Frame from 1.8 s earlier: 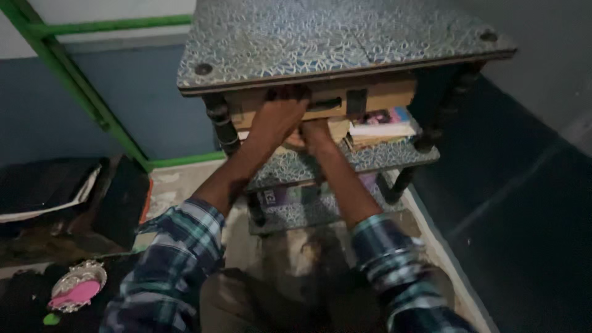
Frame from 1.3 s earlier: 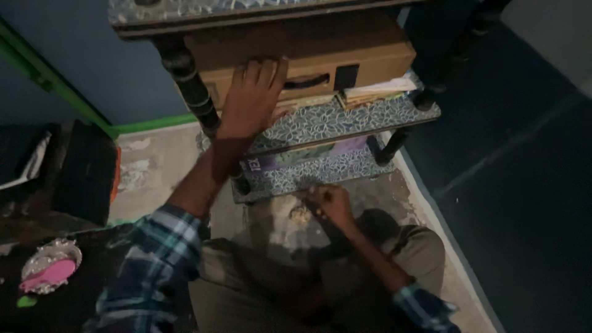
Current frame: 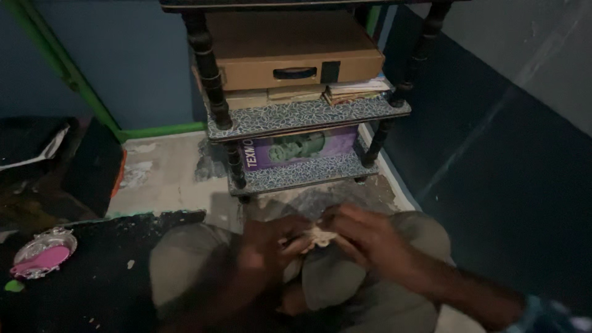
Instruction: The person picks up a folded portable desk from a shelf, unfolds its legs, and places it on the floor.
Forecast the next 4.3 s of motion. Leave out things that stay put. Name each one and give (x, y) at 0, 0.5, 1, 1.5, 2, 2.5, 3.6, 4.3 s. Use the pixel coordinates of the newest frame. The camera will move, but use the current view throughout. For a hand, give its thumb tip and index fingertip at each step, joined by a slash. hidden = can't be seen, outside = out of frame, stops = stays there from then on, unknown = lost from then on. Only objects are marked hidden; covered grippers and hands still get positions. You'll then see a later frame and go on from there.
small beige rag: (316, 237) (364, 84) (417, 117) outside hidden hidden outside hidden
left hand: (308, 241)/(310, 228) (256, 146)/(259, 140) (259, 167)/(259, 162) (250, 260)/(251, 250) unknown
right hand: (336, 239)/(322, 224) (375, 88)/(365, 69) (334, 170)/(330, 161) (493, 220)/(481, 210) unknown

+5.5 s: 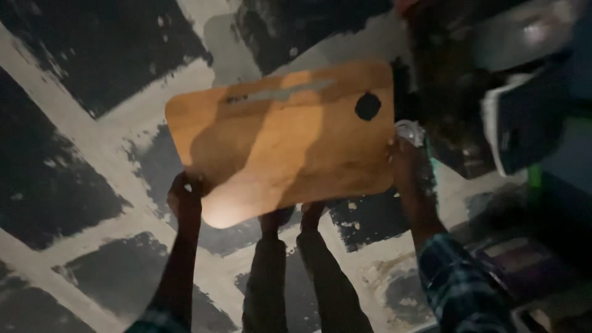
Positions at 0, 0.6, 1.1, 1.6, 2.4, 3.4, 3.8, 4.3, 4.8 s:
wooden folding lap desk with white legs: (285, 141) (380, 307) outside outside outside outside outside outside outside
left hand: (198, 179)/(192, 174) outside outside outside outside outside outside outside outside
right hand: (391, 142)/(389, 142) outside outside outside outside outside outside outside outside

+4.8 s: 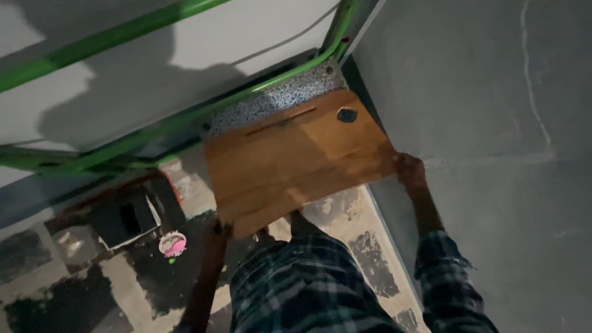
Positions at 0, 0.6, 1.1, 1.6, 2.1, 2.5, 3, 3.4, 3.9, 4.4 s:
wooden folding lap desk with white legs: (298, 162) (295, 130) (308, 130) (296, 117) (294, 116) (298, 115) (288, 114) (290, 111) (283, 124) (283, 147)
small beige rag: hidden (411, 83) (411, 91) (320, 129) hidden hidden hidden (276, 135) (273, 197) hidden
left hand: (230, 223)/(230, 223) (190, 155)/(162, 152) (223, 162)/(217, 162) (223, 140)/(213, 133) (228, 133)/(208, 128) (227, 136)/(204, 130) (220, 130)/(202, 125) (217, 135)/(206, 132) (218, 133)/(204, 134) (222, 145)/(209, 142)
right hand: (393, 156)/(392, 158) (404, 70)/(395, 82) (405, 81)/(396, 90) (319, 120)/(320, 116) (327, 150)/(332, 148) (418, 143)/(418, 147) (381, 144)/(370, 149) (268, 140)/(273, 125) (263, 199)/(273, 195) (211, 265)/(216, 254)

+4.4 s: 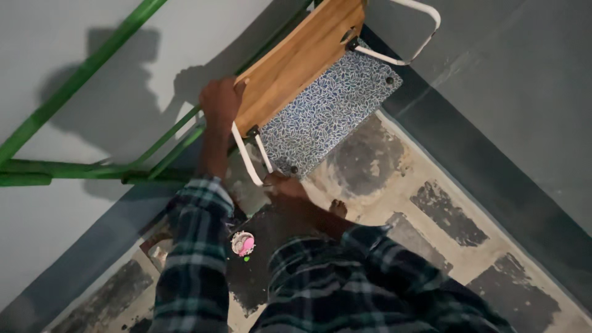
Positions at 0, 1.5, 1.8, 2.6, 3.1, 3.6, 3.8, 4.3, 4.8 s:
wooden folding lap desk with white legs: (296, 63) (292, 42) (292, 41) (294, 32) (296, 32) (296, 32) (291, 40) (277, 58) (277, 63)
small beige rag: hidden (317, 113) (340, 23) outside (423, 30) (270, 107) (234, 117) (256, 178) (295, 187)
left hand: (246, 81)/(234, 83) (238, 69)/(227, 76) (236, 69)/(224, 77) (235, 61)/(223, 60) (235, 63)/(225, 65) (236, 69)/(227, 75) (239, 71)/(228, 77) (237, 68)/(228, 72) (235, 64)/(226, 69)
right hand: (267, 193)/(269, 183) (317, 112)/(319, 111) (340, 22)/(340, 17) outside (420, 28)/(429, 29) (273, 114)/(271, 104) (228, 122)/(235, 115) (260, 186)/(257, 174) (296, 189)/(298, 178)

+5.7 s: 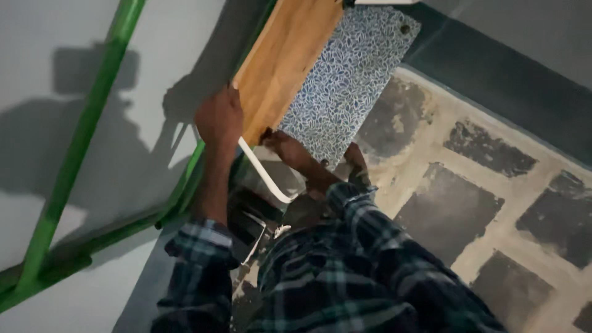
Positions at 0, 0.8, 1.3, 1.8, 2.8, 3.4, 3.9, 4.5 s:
wooden folding lap desk with white legs: (287, 57) (287, 55) (288, 49) (296, 33) (308, 16) (306, 21) (305, 25) (307, 29)
small beige rag: hidden (317, 191) (313, 193) (329, 117) (306, 70) outside outside (353, 41)
left hand: (235, 87)/(229, 95) (237, 85)/(234, 96) (234, 83)/(230, 93) (238, 86)/(231, 102) (246, 92)/(238, 95) (246, 96)/(237, 100) (246, 91)/(239, 102) (248, 95)/(242, 105)
right hand: (271, 145)/(268, 142) (312, 197)/(311, 189) (318, 202)/(304, 179) (333, 122)/(323, 103) (302, 69)/(303, 66) outside outside (353, 44)/(350, 32)

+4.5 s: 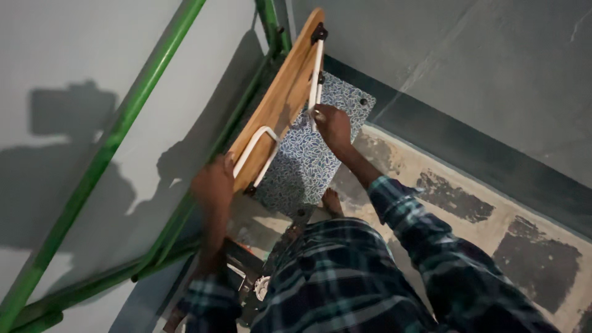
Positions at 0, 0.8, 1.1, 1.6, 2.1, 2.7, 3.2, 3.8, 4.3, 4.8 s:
wooden folding lap desk with white legs: (279, 106) (279, 101) (277, 100) (275, 97) (275, 96) (271, 96) (275, 95) (273, 98) (274, 98) (278, 101)
small beige rag: (316, 115) (296, 98) (328, 57) (292, 71) (312, 53) (311, 60) (316, 73) (292, 107) (287, 149) (244, 159)
left hand: (230, 156)/(224, 164) (232, 158)/(227, 163) (229, 156)/(222, 159) (227, 150)/(218, 155) (224, 150)/(217, 152) (219, 147)/(214, 156) (223, 153)/(212, 165) (223, 150)/(214, 160) (224, 151)/(217, 161) (230, 154)/(223, 159)
right hand: (316, 117)/(314, 108) (293, 97)/(302, 86) (329, 55)/(331, 52) (290, 77)/(289, 65) (313, 50)/(317, 42) (310, 56)/(310, 56) (313, 68)/(313, 67) (292, 108)/(293, 109) (290, 150)/(289, 149) (247, 162)/(248, 156)

